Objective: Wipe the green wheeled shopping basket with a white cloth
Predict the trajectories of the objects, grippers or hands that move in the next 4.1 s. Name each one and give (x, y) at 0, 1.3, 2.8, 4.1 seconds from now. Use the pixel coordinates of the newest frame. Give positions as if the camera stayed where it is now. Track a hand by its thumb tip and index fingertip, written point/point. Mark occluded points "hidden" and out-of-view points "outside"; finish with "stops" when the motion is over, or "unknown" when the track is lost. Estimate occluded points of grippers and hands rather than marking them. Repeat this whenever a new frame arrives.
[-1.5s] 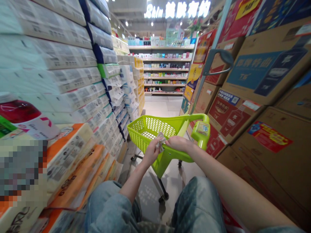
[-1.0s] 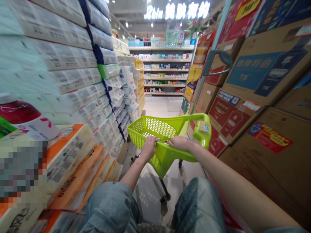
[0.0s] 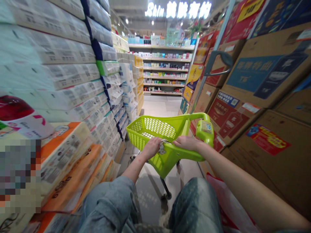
white cloth: (162, 146) (153, 142) (150, 141) (138, 139)
left hand: (160, 145)/(162, 142) (153, 143)/(155, 139) (150, 146)/(154, 138) (135, 139)/(137, 137)

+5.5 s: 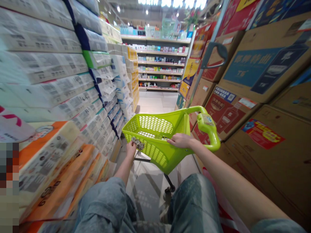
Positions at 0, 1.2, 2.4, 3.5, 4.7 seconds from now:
white cloth: (138, 144) (149, 148) (145, 156) (151, 151) (140, 146)
left hand: (134, 144)/(137, 145) (147, 148)/(148, 152) (142, 155)/(145, 155) (148, 151)/(150, 146) (137, 147)/(140, 146)
right hand: (166, 141)/(173, 145) (171, 142)/(177, 144) (168, 141)/(174, 144) (167, 142)/(174, 144) (171, 144)/(178, 145)

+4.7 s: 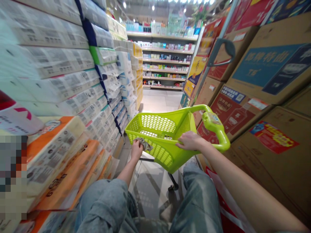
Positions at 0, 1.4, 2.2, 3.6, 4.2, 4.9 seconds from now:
green wheeled shopping basket: (167, 135) (170, 135) (171, 136) (174, 135) stops
white cloth: (143, 144) (152, 139) (130, 140) (139, 149) (141, 147) (148, 154)
left hand: (141, 144)/(143, 143) (153, 142)/(155, 139) (128, 140)/(130, 139) (136, 147)/(138, 148) (139, 147)/(141, 145) (144, 151)/(147, 151)
right hand: (176, 143)/(183, 144) (159, 139)/(164, 144) (160, 143)/(164, 146) (163, 144)/(168, 147) stops

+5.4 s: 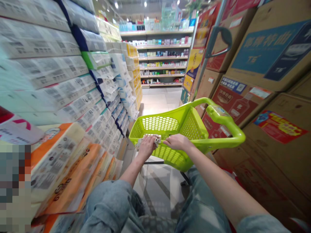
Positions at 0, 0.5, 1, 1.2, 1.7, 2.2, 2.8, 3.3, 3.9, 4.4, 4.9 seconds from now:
green wheeled shopping basket: (173, 133) (174, 133) (174, 133) (174, 133) (173, 132) (171, 133) (167, 132) (164, 129) (164, 127) stops
white cloth: (154, 139) (136, 139) (155, 142) (153, 142) (138, 142) (136, 145) (134, 148) (135, 147) (137, 147) (139, 149) (124, 159)
left hand: (155, 143)/(158, 138) (135, 142)/(137, 138) (155, 145)/(156, 141) (153, 144)/(154, 141) (136, 144)/(139, 141) (134, 146)/(136, 144) (133, 149)/(133, 147) (134, 151)/(134, 147) (134, 149)/(136, 146) (135, 152)/(139, 148) (121, 155)/(124, 155)
right hand: (163, 142)/(169, 144) (165, 142)/(171, 145) (167, 143)/(173, 145) (168, 143)/(173, 145) (167, 142)/(175, 143) (153, 141)/(162, 144) (151, 140)/(160, 143) (153, 137)/(161, 141) (154, 135)/(161, 139) (148, 139)/(156, 141) (149, 139)/(157, 142)

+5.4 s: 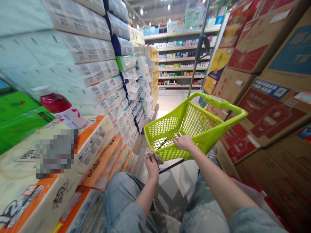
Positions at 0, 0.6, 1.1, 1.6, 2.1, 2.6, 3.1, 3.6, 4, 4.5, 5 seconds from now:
white cloth: (154, 156) (158, 157) (160, 157) (151, 148) (154, 145) (156, 143) (152, 137) (156, 146) (157, 145) (156, 148) (159, 148)
left hand: (152, 154)/(153, 153) (154, 154)/(154, 154) (157, 154)/(156, 153) (151, 146)/(149, 147) unknown
right hand: (173, 139)/(179, 143) (171, 138)/(177, 142) (172, 136)/(178, 142) (171, 137)/(178, 142) (173, 138)/(178, 143) (177, 139)/(182, 143) (177, 140)/(181, 144) (181, 135)/(184, 140) (168, 137)/(173, 144) stops

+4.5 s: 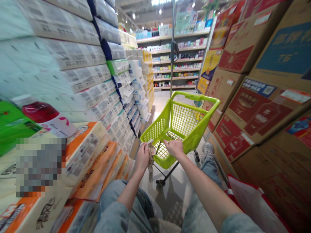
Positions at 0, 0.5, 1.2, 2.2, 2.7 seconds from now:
white cloth: (151, 153) (154, 153) (159, 154) (162, 156) (155, 153)
left hand: (146, 148)/(148, 144) (157, 149)/(157, 152) (158, 157)/(161, 152) (161, 157)/(164, 151) (151, 156)/(154, 151)

